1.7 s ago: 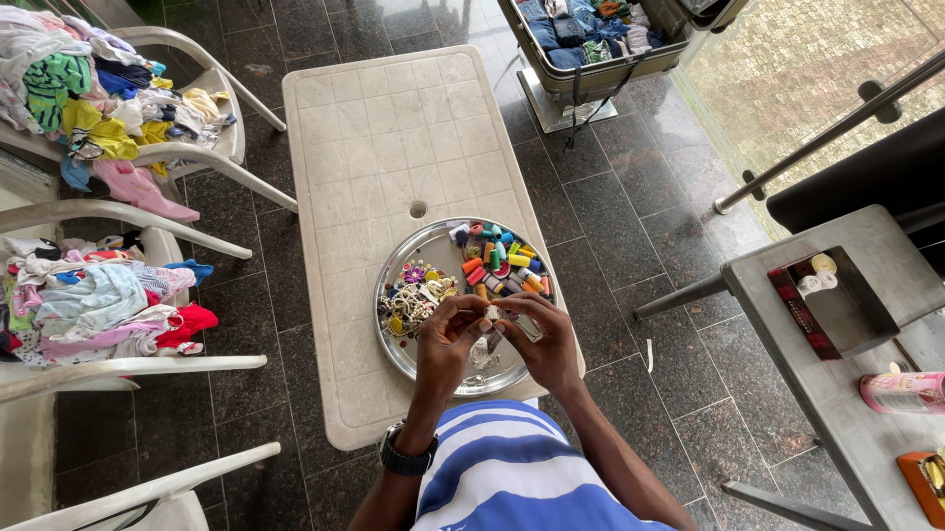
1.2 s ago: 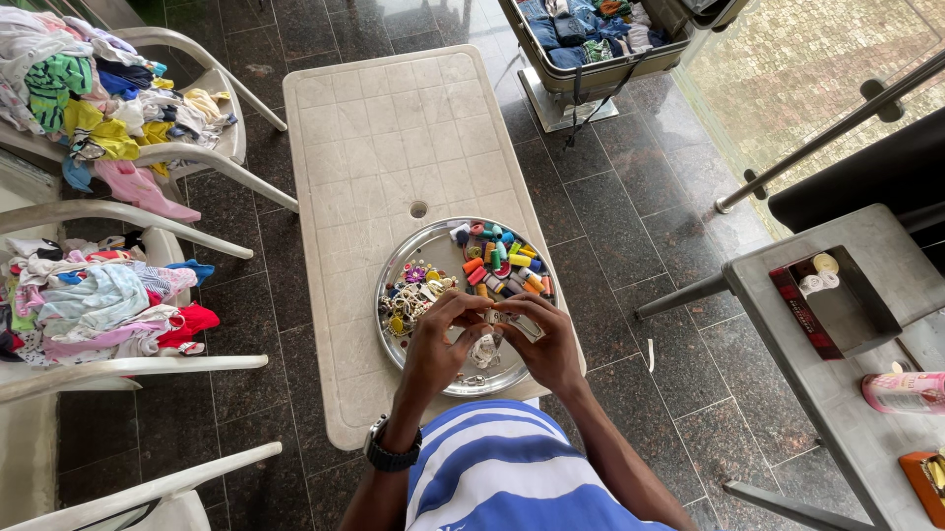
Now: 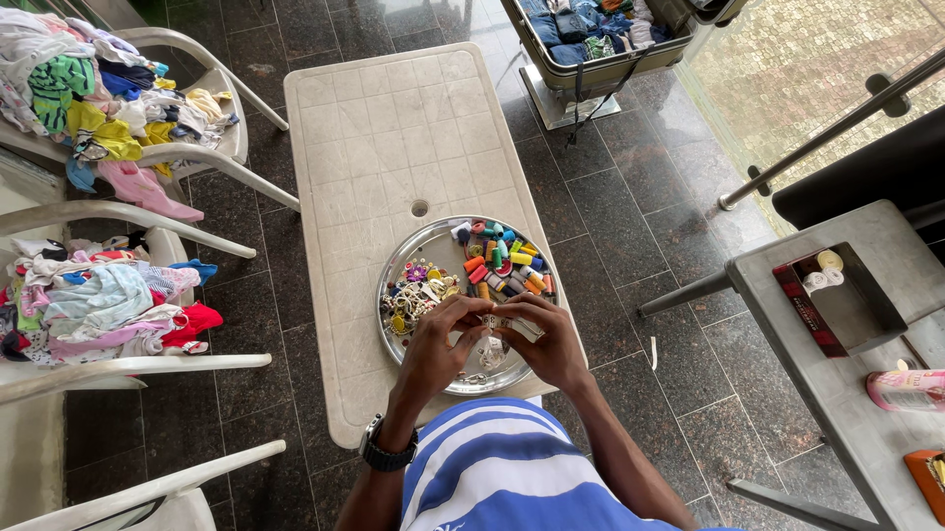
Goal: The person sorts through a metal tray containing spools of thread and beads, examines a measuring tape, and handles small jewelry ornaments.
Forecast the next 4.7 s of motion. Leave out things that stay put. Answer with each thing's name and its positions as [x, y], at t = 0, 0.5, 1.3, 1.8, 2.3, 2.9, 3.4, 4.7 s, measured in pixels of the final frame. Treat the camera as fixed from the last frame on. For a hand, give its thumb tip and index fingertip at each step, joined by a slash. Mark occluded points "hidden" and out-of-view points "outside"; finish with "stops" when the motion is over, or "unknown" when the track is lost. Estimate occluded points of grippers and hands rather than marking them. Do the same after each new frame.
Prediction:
white measuring tape: [492, 320] [492, 312] [493, 317] [491, 314] [493, 317] [505, 309] [529, 303] [518, 311]
left hand: [487, 329]/[491, 303] [487, 321]/[490, 298] [489, 328]/[489, 306] [491, 324]/[485, 306] [492, 327]/[491, 306] [508, 318]/[500, 294] [531, 311]/[527, 293] [518, 319]/[514, 298]
right hand: [496, 336]/[492, 309] [494, 328]/[494, 302] [496, 336]/[494, 309] [495, 332]/[496, 306] [496, 334]/[494, 308] [512, 326]/[509, 302] [534, 318]/[530, 294] [522, 326]/[518, 302]

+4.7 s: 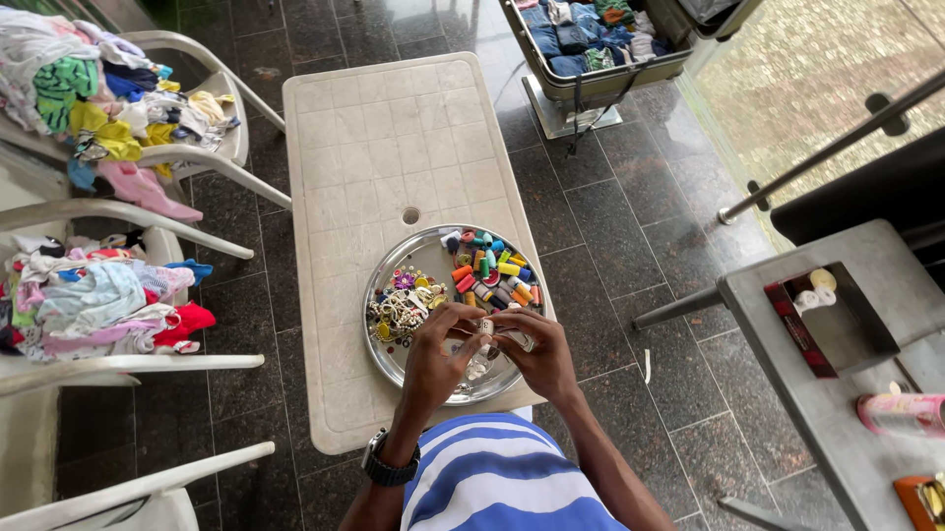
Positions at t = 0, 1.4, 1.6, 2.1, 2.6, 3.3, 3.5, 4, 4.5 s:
white measuring tape: [486, 327] [461, 327] [460, 326] [467, 320] [462, 326] [455, 320] [461, 322] [454, 318] [466, 315]
left hand: [485, 336]/[482, 315] [458, 331]/[456, 317] [457, 335]/[456, 310] [461, 329]/[463, 315] [462, 335]/[462, 317] [454, 326]/[449, 312] [460, 328]/[453, 312] [446, 319]/[442, 309] [451, 320]/[445, 309]
right hand: [490, 343]/[488, 319] [467, 343]/[468, 320] [467, 343]/[467, 319] [472, 337]/[471, 317] [465, 347]/[467, 321] [463, 340]/[463, 320] [470, 335]/[468, 318] [461, 341]/[466, 326] [483, 324]/[487, 307]

